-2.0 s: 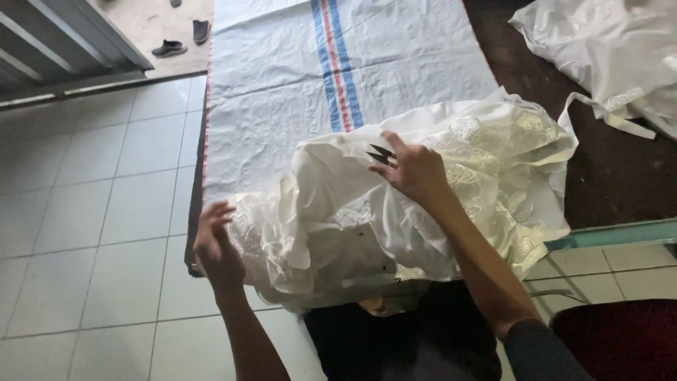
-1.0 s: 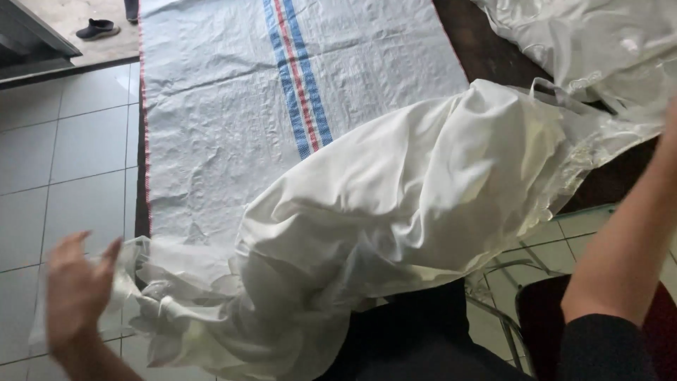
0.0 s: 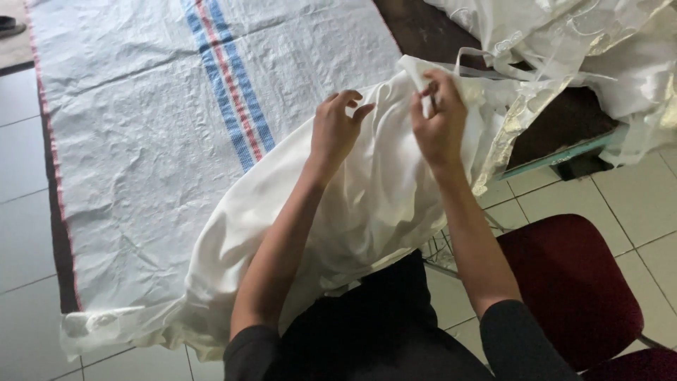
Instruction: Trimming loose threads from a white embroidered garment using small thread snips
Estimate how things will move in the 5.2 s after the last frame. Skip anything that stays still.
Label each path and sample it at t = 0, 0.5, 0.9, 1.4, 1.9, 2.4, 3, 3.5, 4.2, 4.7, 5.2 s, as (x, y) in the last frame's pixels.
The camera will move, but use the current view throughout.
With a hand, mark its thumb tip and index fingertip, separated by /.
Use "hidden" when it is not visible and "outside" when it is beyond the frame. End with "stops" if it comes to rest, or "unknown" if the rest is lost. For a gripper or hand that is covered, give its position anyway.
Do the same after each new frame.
white embroidered garment: (365, 206) (365, 187) (352, 181) (373, 183) (356, 226) (377, 259) (374, 252) (378, 269) (380, 270) (377, 269) (372, 262)
small thread snips: (432, 101) (395, 116) (420, 60) (553, 45) (435, 131) (495, 85) (566, 54) (517, 90) (430, 136) (390, 145) (421, 114)
left hand: (370, 110)/(360, 102) (354, 97)/(351, 101) (305, 80)/(298, 65) (354, 131)/(359, 139) (335, 199)/(338, 196) (357, 220)/(358, 169) (307, 181)/(293, 175) (406, 141)/(400, 136) (359, 120)/(358, 133) (369, 124)/(371, 129) (368, 125)/(368, 127)
right hand: (414, 89)/(421, 75) (384, 124)/(394, 115) (404, 70)/(422, 70) (502, 54)/(517, 50) (404, 154)/(399, 98) (433, 94)/(452, 91) (488, 74)/(502, 57) (445, 110)/(463, 99) (418, 149)/(440, 120) (385, 155)/(402, 140) (388, 135)/(404, 114)

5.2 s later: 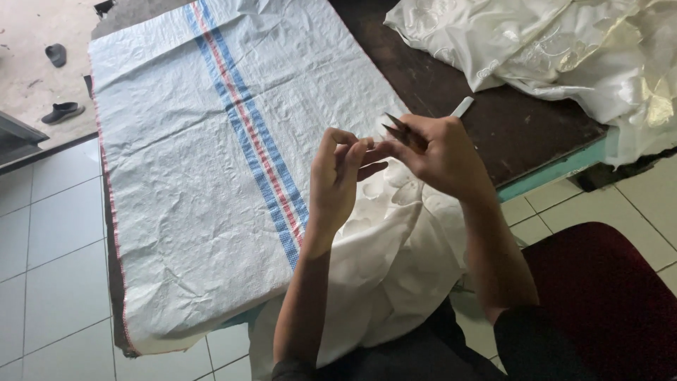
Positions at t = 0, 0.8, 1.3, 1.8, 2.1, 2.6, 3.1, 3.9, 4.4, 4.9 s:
white embroidered garment: (376, 259) (369, 264) (402, 280) (382, 270) (363, 272) (358, 279) (354, 287) (360, 290) (363, 291) (363, 284)
small thread snips: (402, 132) (564, 104) (446, 145) (380, 168) (352, 178) (302, 207) (293, 220) (283, 245) (284, 245) (297, 223)
left hand: (360, 145)/(361, 147) (360, 223)/(355, 222) (292, 262)/(284, 253) (271, 257)/(269, 252) (273, 241)/(271, 234) (259, 230)/(261, 232) (258, 233)/(265, 235) (263, 241)/(268, 243) stops
right hand: (377, 151)/(389, 134) (495, 105)/(501, 104) unknown

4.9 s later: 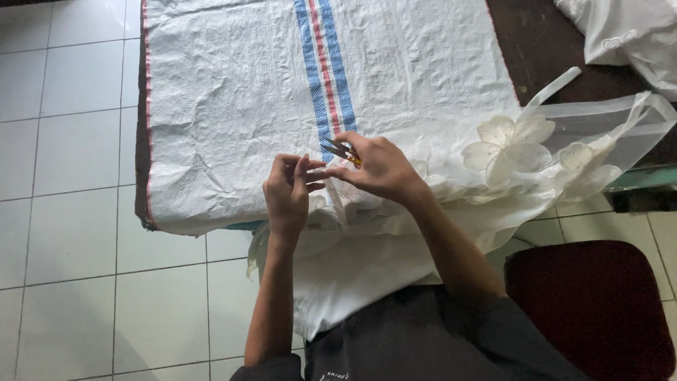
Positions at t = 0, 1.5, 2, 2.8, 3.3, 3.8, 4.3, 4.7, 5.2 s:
white embroidered garment: (402, 238) (405, 237) (400, 242) (395, 231) (389, 221) (389, 217) (387, 209) (395, 206) (401, 204)
small thread snips: (347, 153) (336, 167) (327, 169) (401, 151) (500, 97) (485, 80) (484, 73) (478, 70) (479, 70)
left hand: (306, 159)/(311, 163) (302, 166)/(310, 165) (304, 166)/(310, 167) (313, 221)/(311, 216) (250, 202)/(246, 190) (234, 191)/(216, 188) (246, 165)/(229, 174) (286, 161)/(278, 162) (359, 182)/(351, 170)
right hand: (330, 172)/(334, 154) (338, 180)/(343, 164) (331, 175)/(337, 171) (356, 171)/(355, 162) (453, 102)/(457, 99) (442, 81)/(447, 89) (448, 65)/(450, 67) (441, 61)/(443, 67) (444, 63)/(445, 70)

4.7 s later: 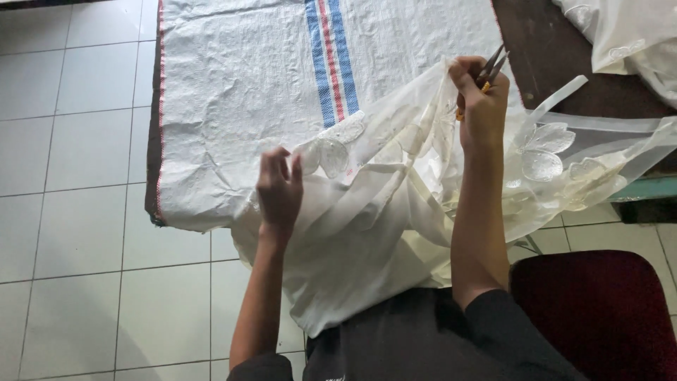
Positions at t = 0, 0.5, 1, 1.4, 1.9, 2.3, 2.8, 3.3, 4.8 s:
white embroidered garment: (402, 206) (408, 205) (415, 207) (414, 204) (417, 200) (412, 202) (406, 210) (398, 212) (384, 211)
small thread snips: (488, 74) (488, 74) (487, 75) (484, 75) (475, 77) (468, 80) (463, 79) (465, 78) (521, 74)
left hand: (295, 159)/(287, 160) (367, 182)/(359, 170) (405, 165)/(402, 161) (410, 124)/(406, 109) (382, 109)/(384, 114) (248, 90)/(207, 91) (322, 236)/(287, 221) (290, 225)/(284, 227) (182, 226)/(182, 224)
right hand: (451, 65)/(453, 70) (454, 67)/(454, 74) (451, 69)/(451, 73) (449, 71)/(448, 73) (444, 74)/(441, 79) (439, 78)/(437, 82) (435, 77)/(435, 78) (432, 79)/(433, 78) (493, 72)/(490, 72)

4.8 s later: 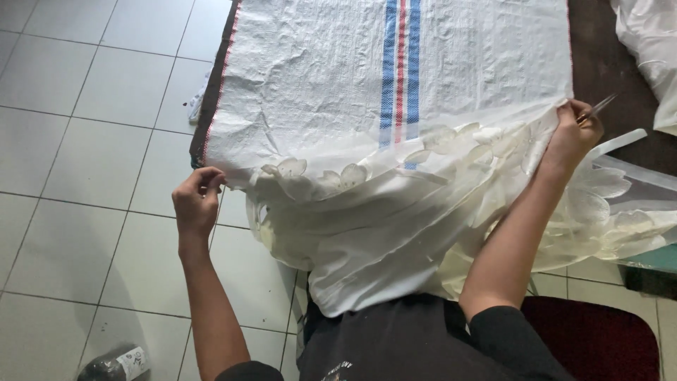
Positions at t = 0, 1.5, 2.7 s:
white embroidered garment: (423, 212) (435, 223) (417, 236)
small thread snips: (592, 111) (316, 197) (381, 103)
left hand: (222, 177)/(222, 175) (288, 188)/(291, 188) (293, 196)/(297, 195)
right hand: (563, 103)/(561, 102) (317, 210)/(321, 199) (371, 118)/(384, 101)

